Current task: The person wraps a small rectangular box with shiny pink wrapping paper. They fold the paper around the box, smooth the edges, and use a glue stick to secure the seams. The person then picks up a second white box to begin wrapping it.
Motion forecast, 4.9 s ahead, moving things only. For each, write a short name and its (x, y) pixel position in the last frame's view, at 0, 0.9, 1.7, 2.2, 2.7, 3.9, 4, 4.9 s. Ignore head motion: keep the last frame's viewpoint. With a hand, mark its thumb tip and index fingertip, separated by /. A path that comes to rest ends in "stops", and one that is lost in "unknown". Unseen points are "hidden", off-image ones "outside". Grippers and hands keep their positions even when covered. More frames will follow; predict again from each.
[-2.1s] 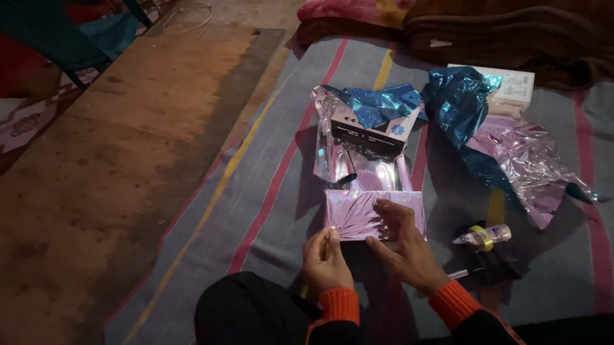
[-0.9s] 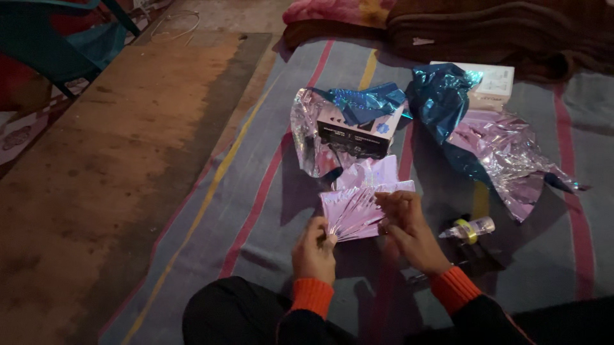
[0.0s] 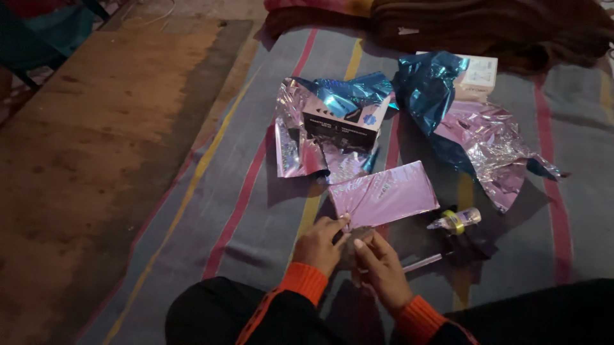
left hand: (348, 235)/(349, 217) (348, 237)/(350, 215) (351, 237)/(350, 218) (351, 239)/(353, 221) (355, 239)/(355, 215) (376, 233)/(353, 193) (374, 234)/(353, 199) (364, 238)/(347, 200)
right hand: (359, 243)/(358, 250) (355, 233)/(351, 246) (359, 228)/(356, 246) (360, 228)/(360, 248) (367, 238)/(364, 247) (372, 233)/(368, 242) (372, 232)/(366, 241) (368, 233)/(363, 238)

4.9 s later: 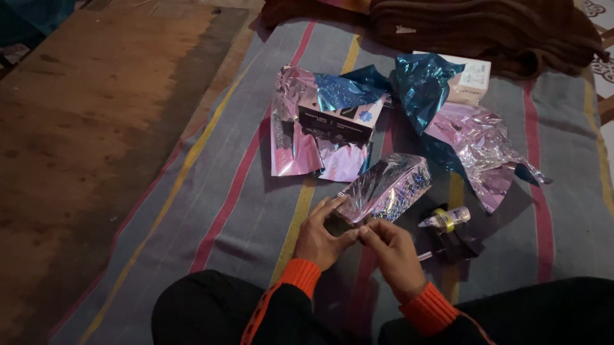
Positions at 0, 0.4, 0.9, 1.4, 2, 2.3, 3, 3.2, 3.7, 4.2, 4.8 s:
box wrapped in shiny pink paper: (382, 194) (383, 194) (383, 194) (383, 194) (384, 200) (374, 202) (372, 208) (367, 209) (366, 212) (362, 210) (355, 211)
left hand: (360, 234)/(343, 196) (358, 235)/(343, 197) (356, 237)/(346, 196) (359, 225)/(344, 199) (363, 237)/(342, 195) (355, 245)/(335, 189) (348, 256)/(324, 188) (343, 256)/(320, 194) (355, 247)/(324, 187) (362, 232)/(335, 188) (311, 236)/(283, 206)
right hand: (364, 230)/(359, 235) (364, 229)/(361, 239) (362, 228)/(364, 243) (361, 231)/(368, 249) (386, 230)/(387, 234) (416, 210)/(417, 193) (335, 269)/(351, 213) (346, 245)/(369, 191) (337, 253)/(346, 195) (362, 226)/(368, 182) (361, 244)/(381, 183)

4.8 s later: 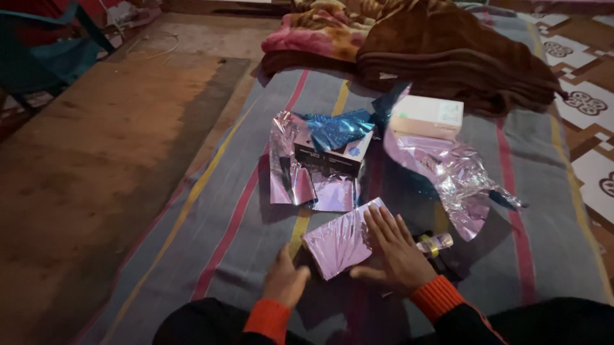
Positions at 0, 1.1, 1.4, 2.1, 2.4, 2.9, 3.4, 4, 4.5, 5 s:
box wrapped in shiny pink paper: (347, 240) (361, 247) (361, 249) (360, 256) (355, 265) (348, 273) (337, 257) (391, 260) (373, 267) (390, 267)
left hand: (308, 266)/(281, 237) (340, 228)/(338, 216) (352, 218)/(353, 211) (364, 234)/(361, 210) (354, 227)/(354, 223) (357, 243)/(348, 230) (348, 264)/(325, 227) (343, 262)/(317, 230) (340, 246)/(347, 235) (378, 294)/(349, 245)
right hand: (354, 272)/(371, 213) (376, 281)/(375, 245) (375, 285)/(373, 256) (376, 295)/(374, 254) (376, 300)/(373, 259) (374, 314)/(367, 266) (378, 287)/(371, 261) (418, 278)/(403, 249) (366, 312)/(369, 260) (378, 329)/(368, 254)

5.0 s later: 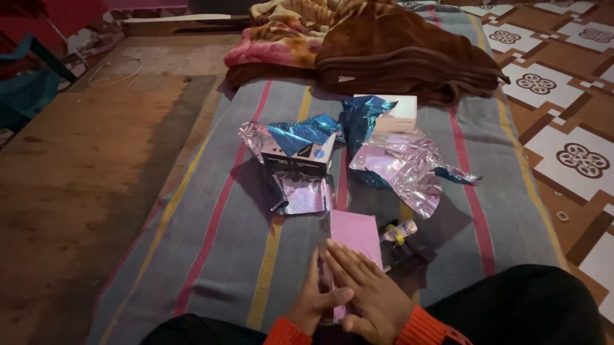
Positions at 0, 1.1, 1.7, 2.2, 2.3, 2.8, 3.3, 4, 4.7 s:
box wrapped in shiny pink paper: (353, 264) (353, 241) (360, 240) (343, 242) (346, 239) (372, 252) (368, 227) (356, 219) (331, 245)
left hand: (343, 291)/(319, 247) (311, 226)/(310, 193) (351, 252)/(339, 225) (333, 247)/(326, 230) (335, 250)/(320, 222) (361, 279)/(340, 223) (327, 258)/(317, 228) (297, 231)/(302, 218) (276, 229)/(286, 225)
right hand: (339, 323)/(330, 253) (375, 247)/(366, 212) (395, 240)/(390, 208) (395, 242)/(390, 208) (406, 233)/(398, 205) (406, 244)/(417, 216) (409, 226)/(406, 213) (400, 233)/(401, 218) (363, 274)/(377, 217)

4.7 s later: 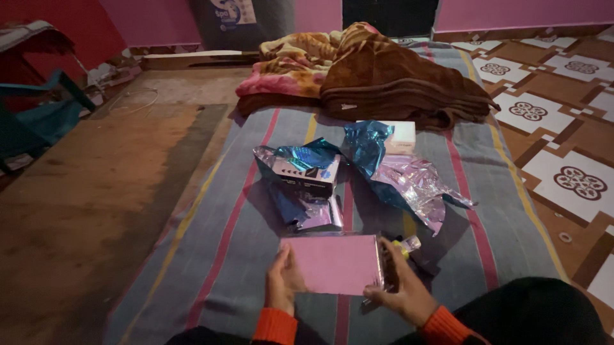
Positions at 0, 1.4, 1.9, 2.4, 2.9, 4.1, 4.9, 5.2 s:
box wrapped in shiny pink paper: (336, 265) (342, 249) (347, 252) (356, 243) (352, 264) (348, 246) (366, 267) (365, 264)
left hand: (284, 249)/(293, 245) (279, 255)/(288, 241) (283, 250)/(293, 234) (304, 260)/(303, 247) (297, 262)/(302, 246) (293, 249)/(291, 225) (313, 259)/(332, 259) (297, 254)/(305, 248)
right hand: (368, 291)/(379, 237) (389, 263)/(393, 227) (391, 260)/(395, 227) (405, 257)/(405, 219) (389, 256)/(399, 220) (390, 268)/(392, 225) (371, 293)/(378, 240) (368, 293)/(374, 244)

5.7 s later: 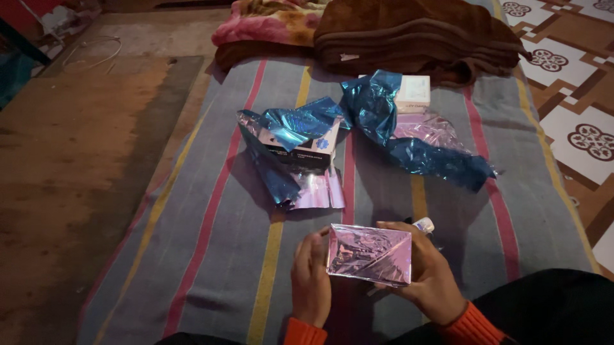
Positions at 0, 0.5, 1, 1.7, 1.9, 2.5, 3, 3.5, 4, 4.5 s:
box wrapped in shiny pink paper: (369, 255) (356, 257) (350, 242) (358, 237) (365, 237) (359, 260) (361, 257) (355, 238) (368, 231) (359, 232)
left hand: (313, 239)/(328, 231) (381, 294)/(313, 213) (317, 284)/(286, 222) (293, 269)/(283, 209) (326, 269)/(264, 209) (349, 281)/(326, 230) (351, 283)/(325, 231) (331, 272)/(313, 220) (327, 259)/(318, 233) (283, 248)/(313, 231)
right hand: (377, 287)/(385, 225) (367, 291)/(376, 227) (377, 270)/(414, 198) (397, 266)/(418, 207) (395, 269)/(421, 212) (370, 288)/(402, 207) (367, 277)/(373, 219) (389, 261)/(415, 192) (397, 256)/(416, 202) (393, 256)/(417, 198)

